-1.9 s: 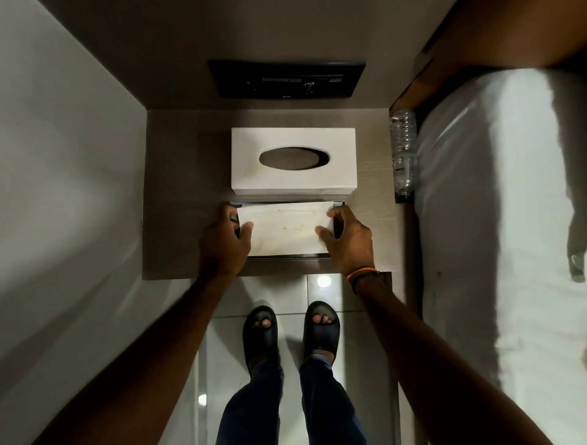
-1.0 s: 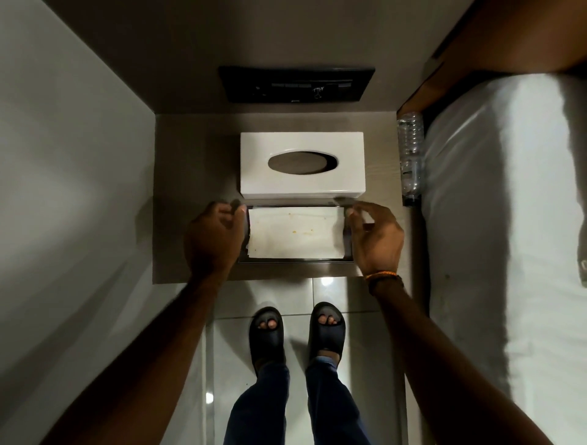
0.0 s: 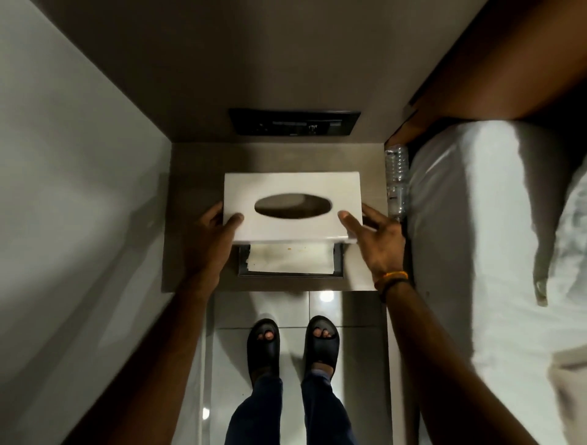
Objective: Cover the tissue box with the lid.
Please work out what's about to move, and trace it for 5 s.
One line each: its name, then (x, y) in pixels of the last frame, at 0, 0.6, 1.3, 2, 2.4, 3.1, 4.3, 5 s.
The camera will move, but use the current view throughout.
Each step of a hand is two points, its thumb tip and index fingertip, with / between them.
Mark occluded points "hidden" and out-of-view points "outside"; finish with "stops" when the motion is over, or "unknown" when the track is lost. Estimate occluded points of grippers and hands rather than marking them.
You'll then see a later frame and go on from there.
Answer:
white tissue box lid with oval slot: (293, 206) (288, 250) (290, 248) stops
left hand: (239, 215)/(226, 202) (242, 259)/(233, 245) (237, 247)/(233, 243) (240, 245)/(236, 240) (239, 244)/(236, 238) (237, 245)/(233, 239) (238, 240)/(235, 231) (237, 241)/(236, 233)
right hand: (342, 215)/(352, 203) (330, 260)/(341, 244) (335, 251)/(339, 248) (337, 245)/(342, 247) (339, 251)/(341, 255) (338, 248)/(340, 251) (337, 248)/(339, 248) (338, 248)/(340, 255)

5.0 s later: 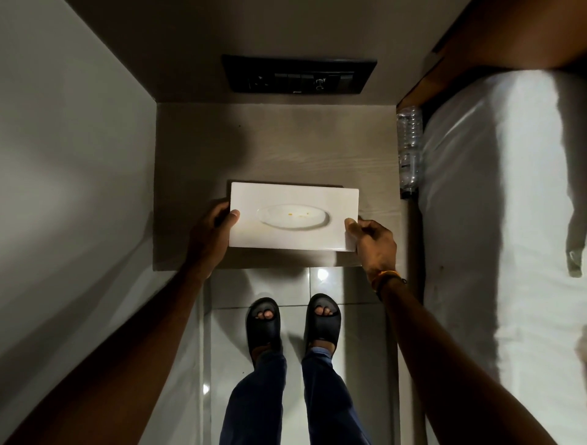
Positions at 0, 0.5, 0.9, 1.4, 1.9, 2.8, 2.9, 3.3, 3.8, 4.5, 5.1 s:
left hand: (236, 212)/(233, 204) (237, 198)/(241, 218) (239, 194)/(239, 213) (238, 196)/(234, 207) (240, 206)/(242, 216) (243, 192)/(242, 204) (243, 192)/(244, 204) (243, 189)/(240, 197) (245, 191)/(237, 209) (243, 196)/(238, 211) (219, 215)/(226, 224)
right hand: (347, 220)/(348, 228) (349, 207)/(345, 229) (346, 205)/(349, 223) (345, 207)/(349, 221) (347, 205)/(347, 219) (352, 200)/(349, 207) (353, 199)/(349, 209) (356, 201)/(358, 214) (356, 200)/(356, 209) (354, 201)/(350, 206) (304, 225)/(304, 226)

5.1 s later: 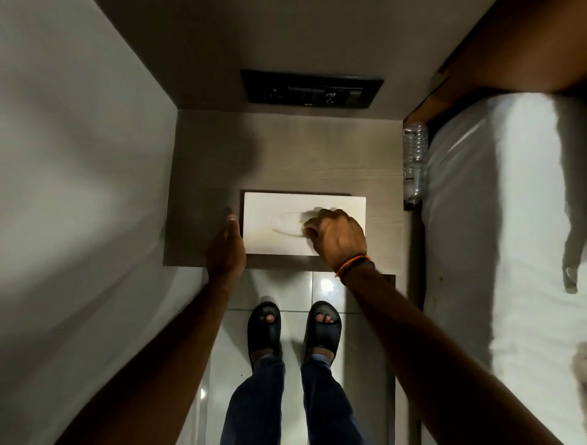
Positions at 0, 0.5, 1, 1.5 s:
left hand: (229, 215)/(234, 225) (231, 218)/(249, 235) stops
right hand: (309, 229)/(309, 230) (312, 213)/(312, 213) (301, 211)/(305, 210) (298, 220)/(304, 215)

